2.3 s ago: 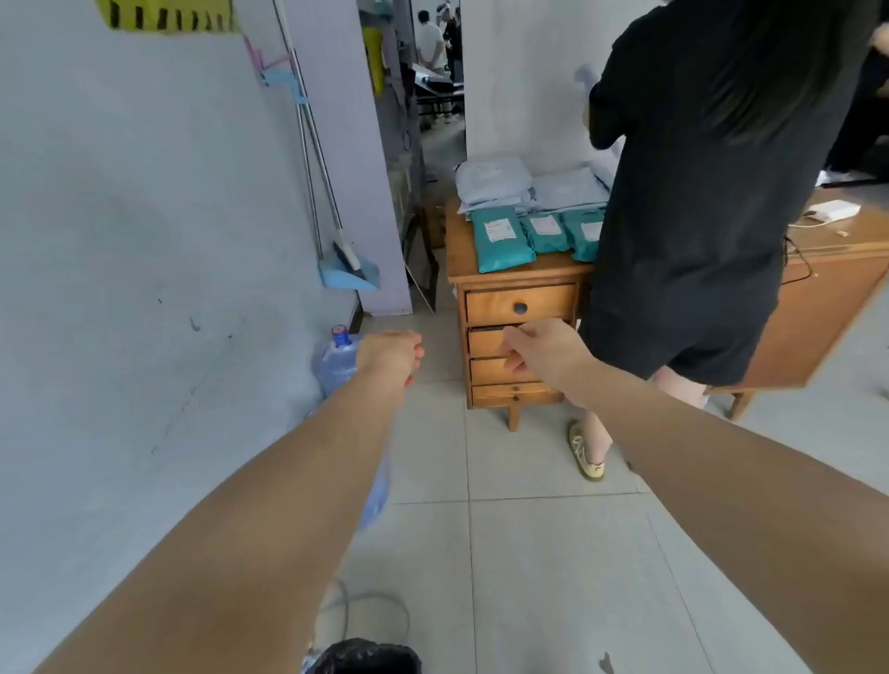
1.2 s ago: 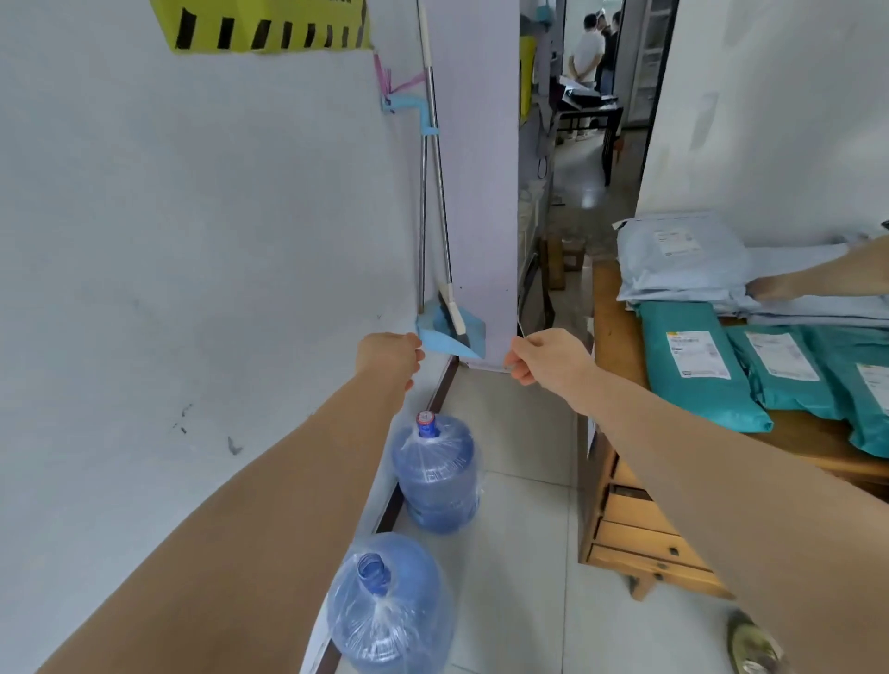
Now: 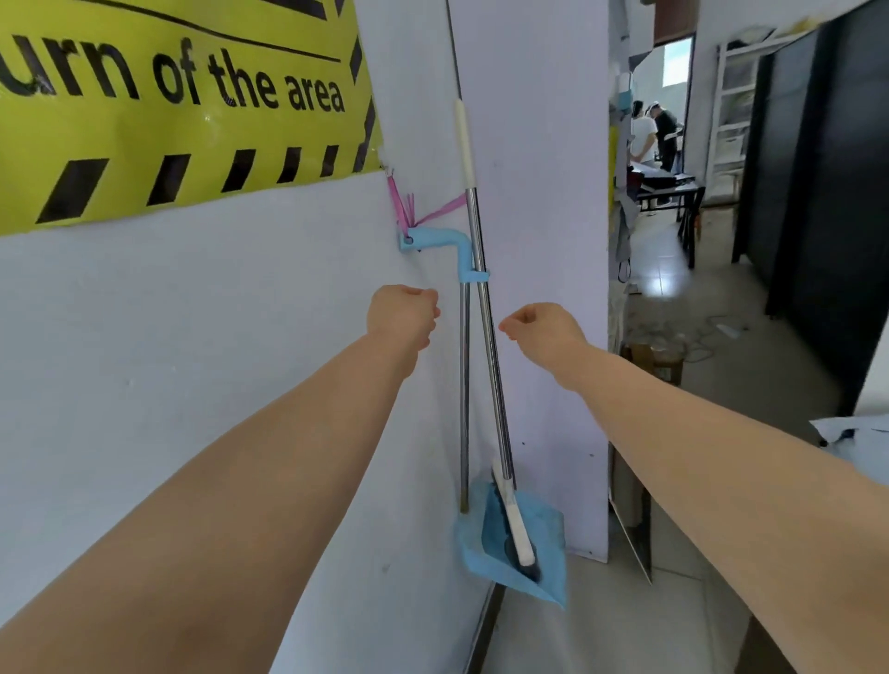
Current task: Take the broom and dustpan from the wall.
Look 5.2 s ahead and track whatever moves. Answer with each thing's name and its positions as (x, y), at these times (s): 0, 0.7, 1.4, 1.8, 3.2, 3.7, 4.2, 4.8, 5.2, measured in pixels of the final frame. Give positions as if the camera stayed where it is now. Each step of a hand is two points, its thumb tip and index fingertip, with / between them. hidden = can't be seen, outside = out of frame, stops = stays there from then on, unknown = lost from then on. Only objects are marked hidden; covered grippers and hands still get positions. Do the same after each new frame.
broom with white grip and metal pole: (490, 347) (483, 326) (479, 287) (522, 329) outside outside hidden hidden hidden
blue long-handled dustpan: (511, 542) (502, 501) (503, 486) (535, 532) outside outside outside hidden hidden
left hand: (428, 292)/(435, 299) (414, 219)/(414, 223) (401, 184)/(404, 190) (445, 219)/(450, 223) (646, 591)/(659, 610) outside outside unknown
right hand: (508, 319)/(505, 331) (459, 248)/(470, 246) (456, 217)/(463, 215) (496, 259)/(503, 253) outside outside unknown

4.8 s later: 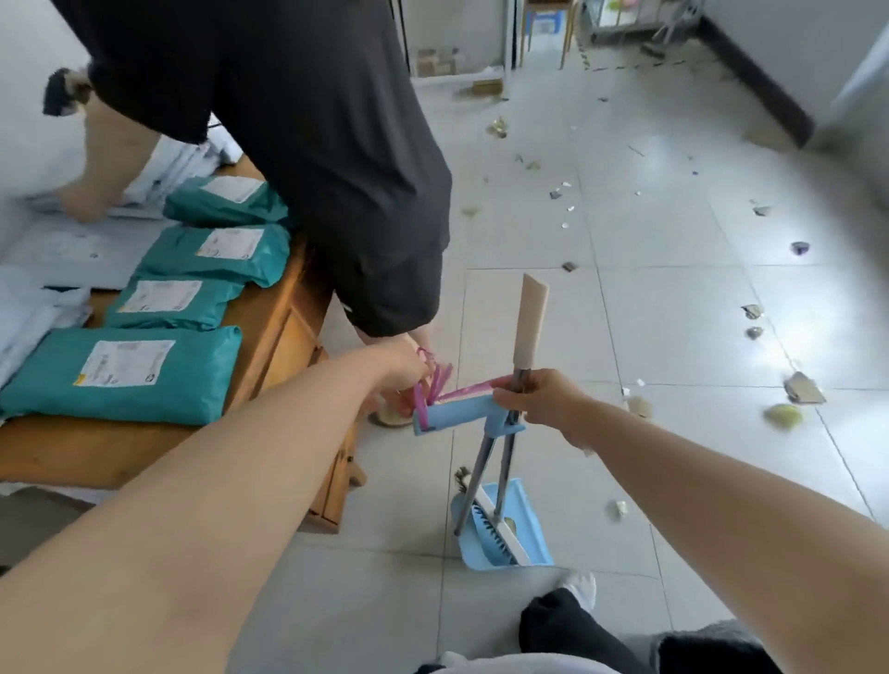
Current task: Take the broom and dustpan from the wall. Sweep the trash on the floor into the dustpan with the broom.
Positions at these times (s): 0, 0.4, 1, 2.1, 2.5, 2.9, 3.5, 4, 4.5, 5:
broom with white grip and metal pole: (511, 431) (639, 395) (684, 377) (709, 453) (726, 468) (682, 398) (690, 419) (665, 330) (703, 296) (876, 363)
blue long-handled dustpan: (501, 525) (632, 460) (642, 409) (655, 457) (667, 475) (690, 484) (710, 503) (714, 409) (746, 380) (843, 422)
rounded cardboard scrap: (639, 406) (639, 406) (639, 406) (639, 406) (639, 406) (639, 406) (639, 406) (639, 406) (659, 347) (661, 349)
left hand: (428, 369)/(422, 383) (595, 363)/(593, 385) (628, 351)/(627, 361) (787, 447)/(742, 451) (772, 484)/(745, 482) (674, 378)/(663, 380) (666, 411)/(659, 412) (644, 320)/(640, 321) (674, 297)/(676, 300) (833, 365)/(823, 362)
right hand: (494, 395)/(492, 391) (634, 357)/(631, 356) (668, 369)/(672, 396) (714, 469)/(708, 474) (717, 491)/(721, 494) (807, 564)/(802, 572) (788, 502)/(796, 506) (797, 419)/(797, 425) (823, 405)/(822, 412) outside

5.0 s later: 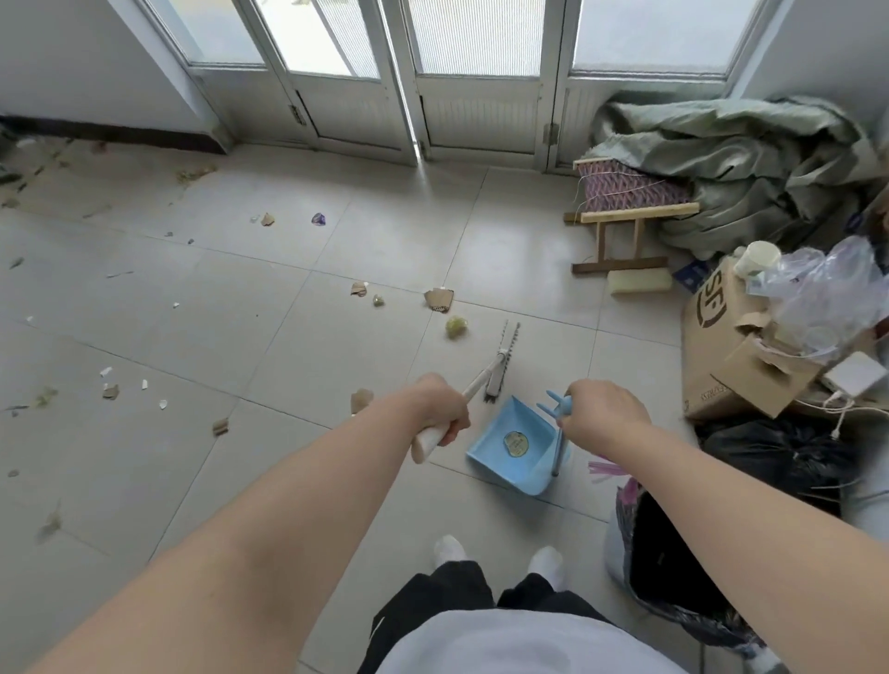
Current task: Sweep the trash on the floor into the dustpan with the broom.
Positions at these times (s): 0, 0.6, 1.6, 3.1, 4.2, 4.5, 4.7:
broom with white grip and metal pole: (472, 391) (490, 317) (326, 267) (271, 269) (296, 214) (239, 231) (223, 231)
blue long-handled dustpan: (517, 445) (496, 383) (407, 283) (340, 264) (354, 227) (317, 234) (303, 230)
large torn cardboard scrap: (439, 299) (439, 299) (341, 290) (324, 280) (324, 280) (280, 279) (246, 283)
yellow-green crumpled wad: (456, 327) (456, 327) (353, 312) (290, 243) stops
rounded cardboard scrap: (361, 400) (361, 400) (361, 400) (316, 353) hidden hidden hidden
small crumpled tape ball: (378, 300) (378, 300) (378, 300) (378, 300) (378, 300) (254, 195) (249, 194)
left hand: (463, 429)/(455, 427) (477, 335)/(473, 336) (320, 289)/(322, 287) (261, 270)/(258, 261) (290, 229)/(287, 223) (230, 248)/(229, 243) (222, 254)/(221, 249)
right hand: (572, 413)/(572, 410) (565, 364)/(572, 357) (441, 246)/(442, 246) (356, 209)/(361, 211) (377, 177)/(383, 177) (342, 187)/(348, 188) (335, 185)/(340, 190)

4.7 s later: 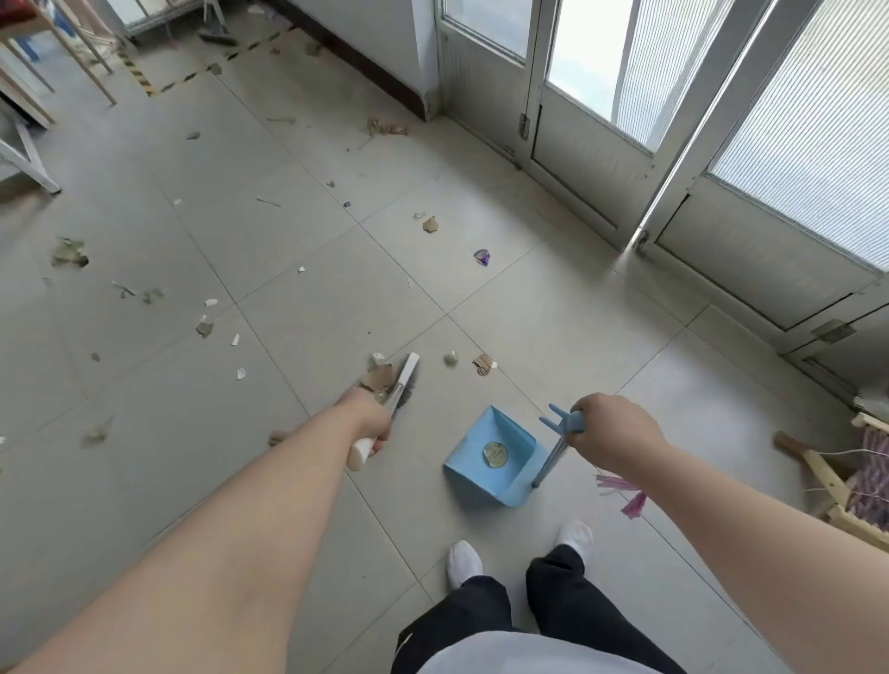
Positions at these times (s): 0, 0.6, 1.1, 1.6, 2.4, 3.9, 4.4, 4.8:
broom with white grip and metal pole: (392, 400) (497, 327) (498, 301) (362, 288) (513, 211) (407, 127) (496, 85) (466, 87)
blue long-handled dustpan: (495, 456) (550, 401) (519, 375) (459, 333) (545, 274) (496, 152) (513, 138) (489, 124)
large torn cardboard scrap: (379, 377) (363, 366) (355, 360) stops
small cardboard scrap with white edge: (483, 364) (489, 347) (501, 315) hidden hidden hidden hidden hidden
purple wrapper: (482, 257) (482, 257) (482, 257) (482, 257) (482, 257) (397, 99) (314, 261) (314, 261)
left hand: (375, 436)/(378, 432) (480, 347)/(483, 345) (483, 321)/(486, 321) (352, 312)/(354, 311) (501, 235)/(503, 230) (407, 143)/(409, 140) (490, 98)/(490, 99) (460, 99)/(460, 95)
right hand: (575, 425)/(577, 428) (613, 369)/(615, 373) (610, 362)/(603, 364) (527, 308)/(524, 312) (607, 249)/(600, 254) (534, 118)/(534, 122) (554, 107)/(554, 114) (534, 92)/(534, 100)

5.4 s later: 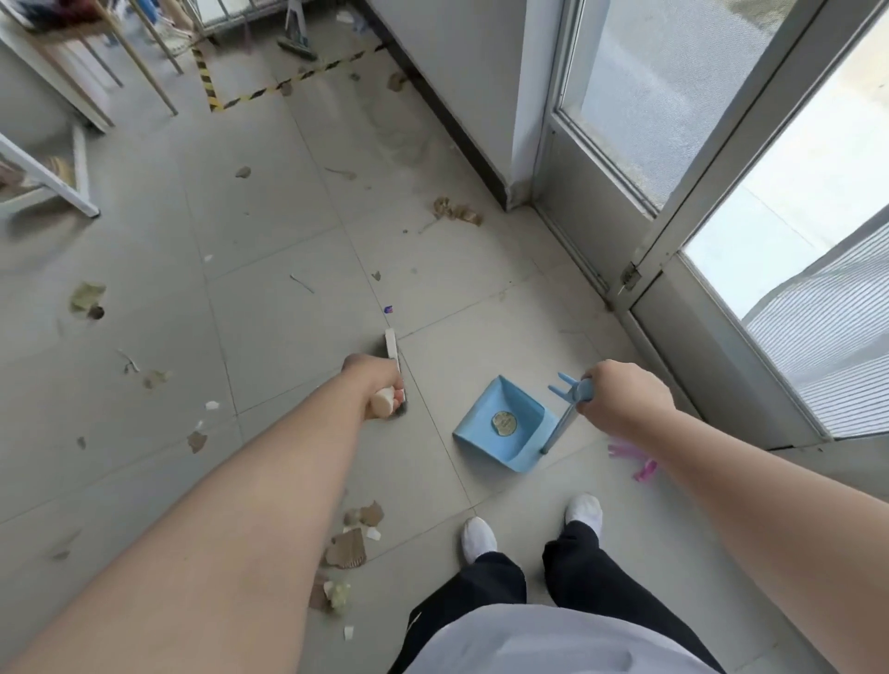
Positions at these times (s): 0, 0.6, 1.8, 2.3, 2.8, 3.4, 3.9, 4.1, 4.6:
broom with white grip and metal pole: (390, 372) (544, 257) (362, 379) (357, 661) (304, 648) (283, 413) (254, 445) (241, 548) outside
blue long-handled dustpan: (504, 424) (550, 338) (480, 353) (440, 448) (384, 482) (376, 377) (361, 354) (334, 407) (230, 548)
large torn cardboard scrap: (346, 549) (346, 549) (346, 549) (346, 549) (346, 549) (338, 443) (316, 398) stops
yellow-green crumpled wad: (336, 595) (336, 595) (336, 595) (336, 595) (333, 590) (311, 475) (298, 406) stops
left hand: (393, 391)/(396, 382) (540, 277)/(539, 276) (386, 409)/(389, 411) (387, 640)/(388, 629) (335, 632)/(329, 610) (301, 400)/(282, 390) (276, 447)/(268, 445) (267, 538)/(256, 539) outside
right hand: (587, 397)/(588, 398) (616, 308)/(617, 311) (491, 315)/(486, 307) (432, 382)/(422, 383) (377, 399)/(372, 403) (375, 305)/(374, 310) (338, 308)/(334, 310) (308, 353)/(301, 348) (220, 457)/(223, 452)

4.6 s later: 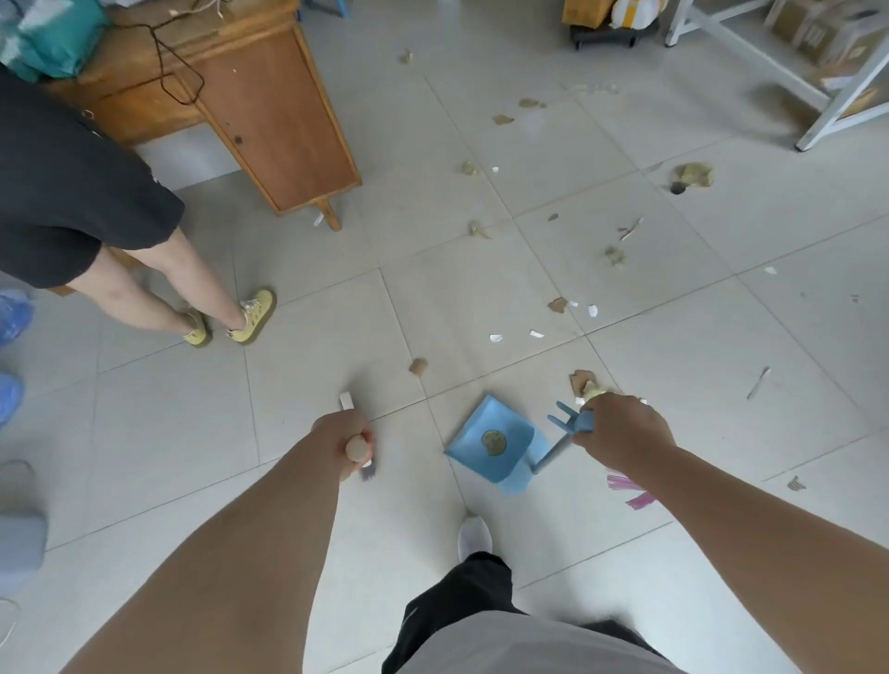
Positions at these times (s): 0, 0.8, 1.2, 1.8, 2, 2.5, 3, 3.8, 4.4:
broom with white grip and metal pole: (356, 434) (565, 298) (610, 255) (392, 213) (389, 203) (482, 150) (433, 100) (461, 75) (576, 73)
blue long-handled dustpan: (495, 443) (589, 373) (624, 338) (499, 261) (486, 245) (518, 204) (508, 152) (489, 124) (565, 124)
small brown cardboard square: (418, 367) (575, 268) (659, 257) hidden hidden hidden hidden hidden hidden
small brown cardboard shred: (558, 304) (558, 304) (635, 233) (560, 304) stops
left hand: (364, 441)/(365, 427) (577, 327)/(583, 322) (601, 279)/(605, 276) (396, 217)/(399, 213) (392, 221)/(399, 209) (477, 168)/(480, 166) (433, 119)/(434, 110) (462, 92)/(469, 91) (556, 87)/(562, 80)
right hand: (581, 428)/(584, 425) (665, 369)/(667, 367) (683, 324)/(680, 320) (560, 248)/(561, 251) (552, 232)/(551, 235) (572, 186)/(574, 187) (550, 134)/(553, 138) (548, 124)/(546, 130) (615, 118)/(613, 124)

